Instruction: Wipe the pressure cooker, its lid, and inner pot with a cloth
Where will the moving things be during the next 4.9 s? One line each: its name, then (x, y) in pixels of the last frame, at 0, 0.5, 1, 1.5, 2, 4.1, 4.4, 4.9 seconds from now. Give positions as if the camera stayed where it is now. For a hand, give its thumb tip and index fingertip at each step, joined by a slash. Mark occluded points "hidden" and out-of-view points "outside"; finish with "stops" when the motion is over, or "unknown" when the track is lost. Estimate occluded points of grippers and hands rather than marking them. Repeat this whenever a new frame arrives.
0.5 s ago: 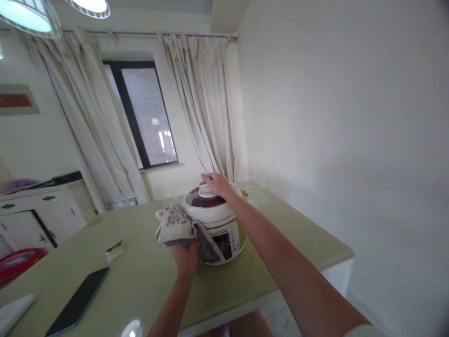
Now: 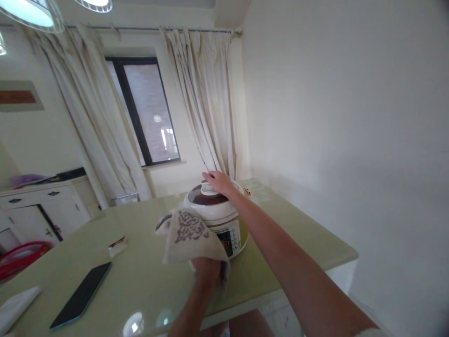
grey patterned cloth: (198, 227) (213, 224) (216, 224) (189, 203) (178, 233) hidden (233, 240) (203, 228)

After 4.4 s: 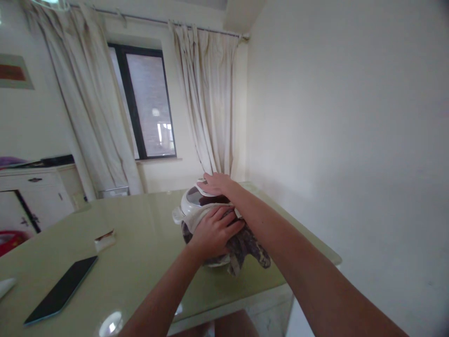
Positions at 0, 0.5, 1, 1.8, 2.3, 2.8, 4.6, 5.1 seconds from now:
grey patterned cloth: (229, 239) (200, 225) (222, 192) (189, 190) (195, 221) (247, 238) (199, 214) (184, 202)
white and gold pressure cooker: (212, 224) (214, 222) (214, 223) (215, 230) (220, 233) (216, 230) (213, 217) (212, 216)
left hand: (233, 240)/(243, 223) (207, 198)/(212, 185) (181, 196)/(184, 193) (183, 227)/(181, 210) (179, 228)/(170, 218) (192, 211)/(200, 200) (194, 203)/(177, 177) (191, 192)/(188, 193)
right hand: (196, 184)/(205, 178) (199, 204)/(202, 184) (233, 190)/(230, 180) (180, 187)/(180, 181) (189, 220)/(183, 205) (250, 248)/(254, 233) (186, 186)/(181, 179) (198, 180)/(203, 179)

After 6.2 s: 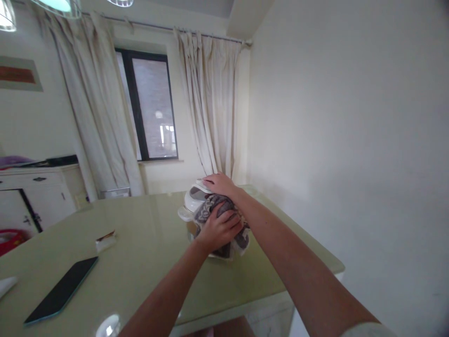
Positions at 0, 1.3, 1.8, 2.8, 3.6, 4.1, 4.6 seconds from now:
grey patterned cloth: (221, 225) hidden (188, 243) (198, 251) (242, 252) (239, 248) hidden
white and gold pressure cooker: (215, 217) (212, 218) (218, 222) (223, 225) stops
right hand: (203, 182)/(201, 182) (205, 181)/(210, 181) (209, 184)/(217, 183) (216, 184)/(222, 181) (225, 175)/(226, 180) (265, 257)/(264, 241) unknown

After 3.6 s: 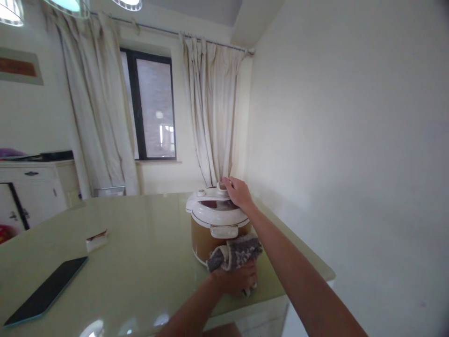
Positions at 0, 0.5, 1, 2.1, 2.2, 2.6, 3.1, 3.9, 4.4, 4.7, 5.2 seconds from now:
grey patterned cloth: (236, 256) (233, 252) hidden (224, 219) (230, 213) (234, 208) (199, 213) (245, 201) (219, 216) (199, 214) (224, 208)
left hand: (247, 283)/(253, 279) (249, 263)/(260, 259) (227, 245)/(240, 233) (212, 242)/(214, 232) (211, 240)/(214, 228) (212, 240)/(216, 228) (204, 237)/(203, 225) (201, 236)/(204, 223) (204, 235)/(205, 222) (203, 235)/(201, 223) (194, 232)/(199, 222)
right hand: (223, 178)/(223, 183) (259, 262)/(258, 246) unknown

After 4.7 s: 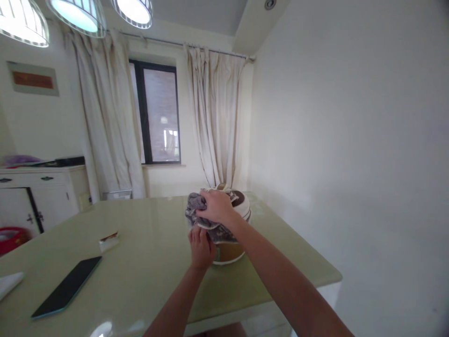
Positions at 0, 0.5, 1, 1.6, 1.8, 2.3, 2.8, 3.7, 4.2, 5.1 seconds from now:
grey patterned cloth: (206, 215) (230, 210) (246, 212) (204, 216) (215, 216) (227, 255) (237, 202) (214, 216) (198, 211) hidden
left hand: (209, 236)/(208, 225) (201, 234)/(206, 224) (203, 233)/(207, 222) (201, 234)/(203, 223) (200, 234)/(203, 223) (201, 233)/(205, 221) (200, 234)/(205, 220) (203, 235)/(204, 220) (197, 215)/(191, 206) unknown
right hand: (196, 211)/(200, 199) (227, 206)/(225, 195) (240, 199)/(242, 192) (196, 208)/(199, 198) (214, 216)/(213, 200) (228, 259)/(220, 252) (234, 191)/(237, 189) (203, 209)/(207, 198) (185, 205)/(189, 186) (209, 183)/(210, 189)

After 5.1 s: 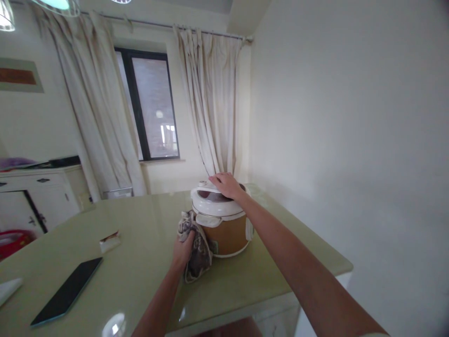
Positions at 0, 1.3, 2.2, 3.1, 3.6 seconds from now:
grey patterned cloth: hidden (195, 235) (219, 220) (202, 200) (196, 240)
right hand: (209, 177)/(210, 184) (219, 172)/(218, 176) (215, 169)/(214, 176) (215, 173)/(214, 180) (211, 178)/(212, 180)

